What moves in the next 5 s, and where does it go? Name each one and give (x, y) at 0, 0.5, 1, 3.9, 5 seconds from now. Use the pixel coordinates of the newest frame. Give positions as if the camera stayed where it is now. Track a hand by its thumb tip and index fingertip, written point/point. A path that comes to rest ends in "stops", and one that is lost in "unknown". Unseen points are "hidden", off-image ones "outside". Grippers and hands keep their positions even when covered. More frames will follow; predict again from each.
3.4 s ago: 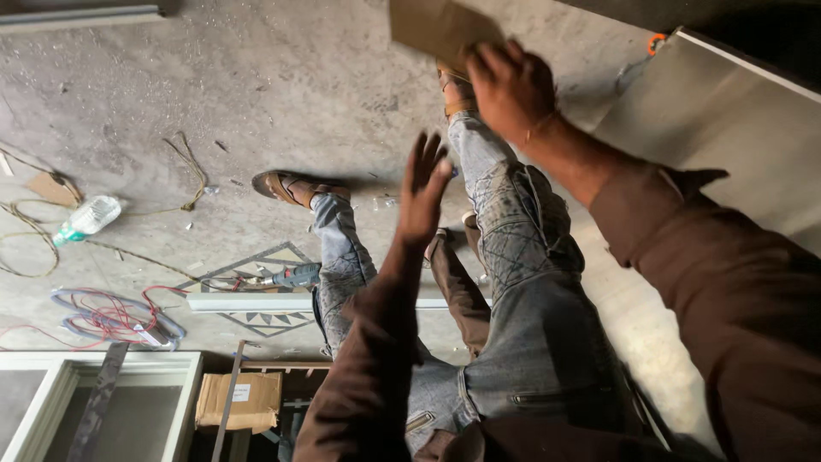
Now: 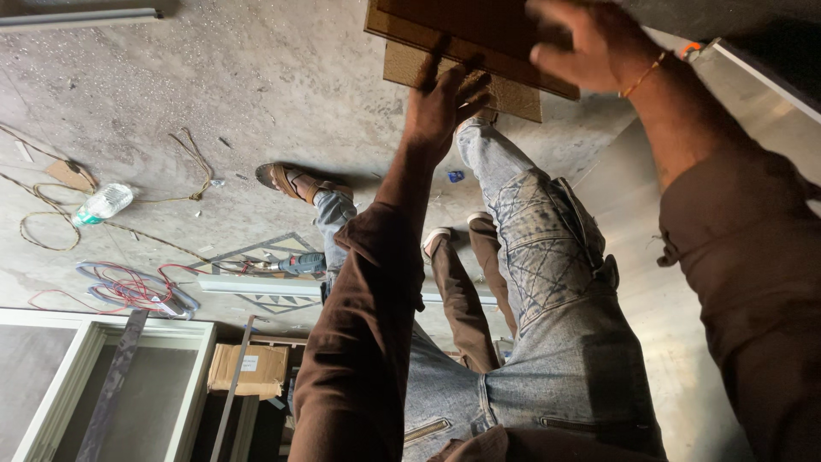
amber textured glass pane: (462, 85) (465, 83) (479, 69) (419, 57) outside
stack of large brown glass sheets: (468, 32) (476, 35) (495, 23) hidden hidden
left hand: (471, 33)/outside (468, 34)/outside (483, 30)/outside (415, 42)/(406, 18) outside

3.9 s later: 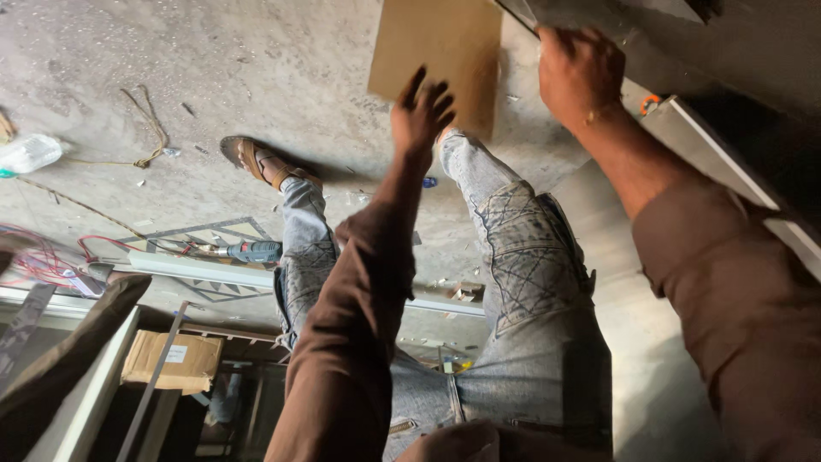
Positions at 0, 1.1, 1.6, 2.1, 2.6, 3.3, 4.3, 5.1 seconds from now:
amber textured glass pane: (436, 62) outside outside outside outside outside outside outside
amber textured glass pane: (520, 15) hidden outside outside outside outside outside outside
left hand: (437, 47)/(427, 21) outside outside outside outside outside outside outside

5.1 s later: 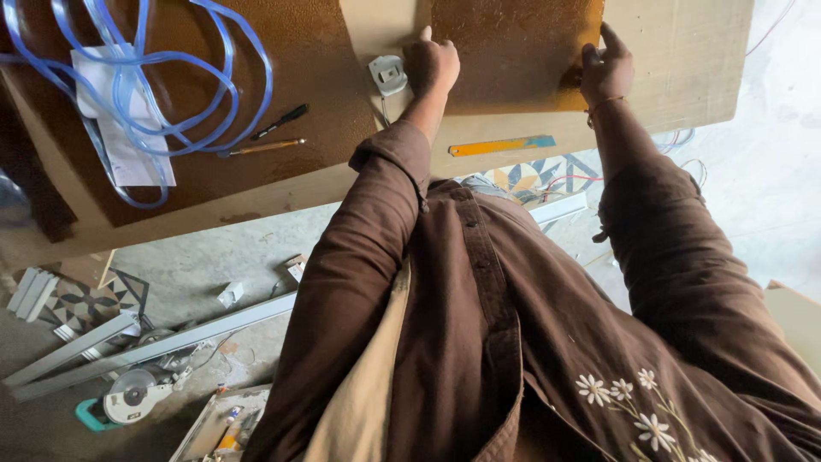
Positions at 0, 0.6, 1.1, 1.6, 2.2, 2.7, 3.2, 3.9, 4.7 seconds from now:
amber textured glass pane: (516, 51) (528, 28) (527, 48) stops
amber textured glass pane: (516, 51) (532, 29) (527, 48) stops
black marker pen: (280, 122) (280, 122) (296, 106) (479, 128) outside (543, 18) (558, 4) (564, 0) (527, 71)
left hand: (447, 20)/outside (403, 90)/(393, 61) (292, 119)/(282, 105) (430, 141)/(429, 141) (466, 188)/(464, 190) (416, 256)/(429, 262) (423, 264)/(435, 272) (420, 257)/(432, 264) (443, 206)/(441, 198)
right hand: (578, 20)/outside (574, 20)/outside (589, 53)/outside (462, 131)/(446, 131) outside (526, 34)/(520, 21) (536, 18)/(523, 21) (531, 17)/(518, 19) (517, 86)/(508, 87)

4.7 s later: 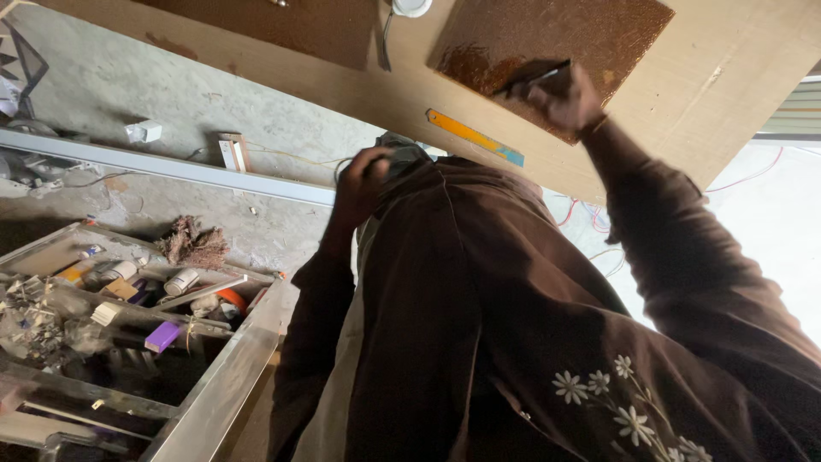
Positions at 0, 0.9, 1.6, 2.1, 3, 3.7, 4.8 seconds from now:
black marker pen: (532, 78) (476, 143) (461, 11) hidden hidden hidden hidden
orange and blue flat blade: (475, 137) (475, 137) (475, 137) (475, 137) (475, 137) (641, 62) (724, 26)
left hand: (385, 161)/(389, 152) (454, 155)/(453, 145) (452, 14)/(444, 8) outside (453, 77)/(452, 56) (476, 86)/(481, 28) (468, 53)/(441, 32)
right hand: (515, 87)/(508, 83) (475, 150)/(467, 134) (566, 75)/(588, 66) (552, 115)/(579, 116) (508, 165)/(516, 138) (639, 99)/(631, 94) (589, 100)/(602, 92)

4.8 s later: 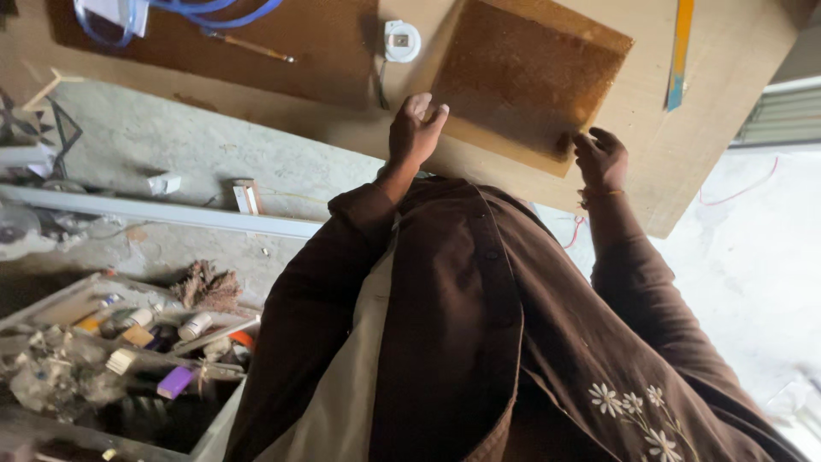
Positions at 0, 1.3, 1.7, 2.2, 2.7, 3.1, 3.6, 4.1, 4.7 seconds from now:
amber textured glass pane: (523, 85) (154, 89) (165, 122) (140, 105) (137, 111) (140, 104) (151, 97) (163, 94) (167, 91)
translucent blue gasket strip: (186, 13) (186, 13) (186, 13) outside outside (107, 14) (126, 28) (156, 22) (142, 13)
left hand: (458, 88)/(433, 73) (78, 84)/(25, 43) (135, 109)/(109, 80) (113, 111)/(58, 59) (98, 99)/(59, 49) (98, 84)/(66, 30) (93, 70)/(87, 51) (109, 76)/(98, 45) (115, 73)/(110, 47)
right hand: (571, 121)/(583, 114) (181, 92)/(186, 92) (166, 34)/(172, 27) outside unknown

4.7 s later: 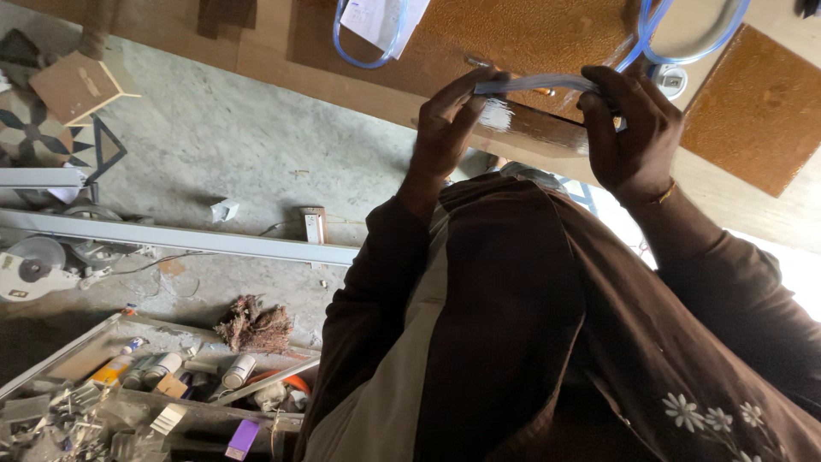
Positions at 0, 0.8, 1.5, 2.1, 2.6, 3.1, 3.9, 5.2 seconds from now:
amber textured glass pane: (532, 122) (530, 123) (543, 129) (571, 144) (577, 148) (583, 150) (594, 152) (560, 133)
translucent blue gasket strip: (639, 46) (638, 46) (651, 51) (688, 88) (746, 128) (768, 144) (747, 132) (722, 136)
left hand: (483, 101)/(493, 74) (480, 94)/(497, 83) (502, 110)/(504, 94) (515, 117)/(518, 100) (499, 117)/(520, 94) unknown
right hand: (595, 92)/(589, 79) (598, 100)/(596, 91) (593, 127)/(594, 128) (665, 155)/(668, 96) (790, 179)/(772, 166) (775, 156)/(772, 143) (760, 173)/(750, 154) (728, 172)/(721, 161)

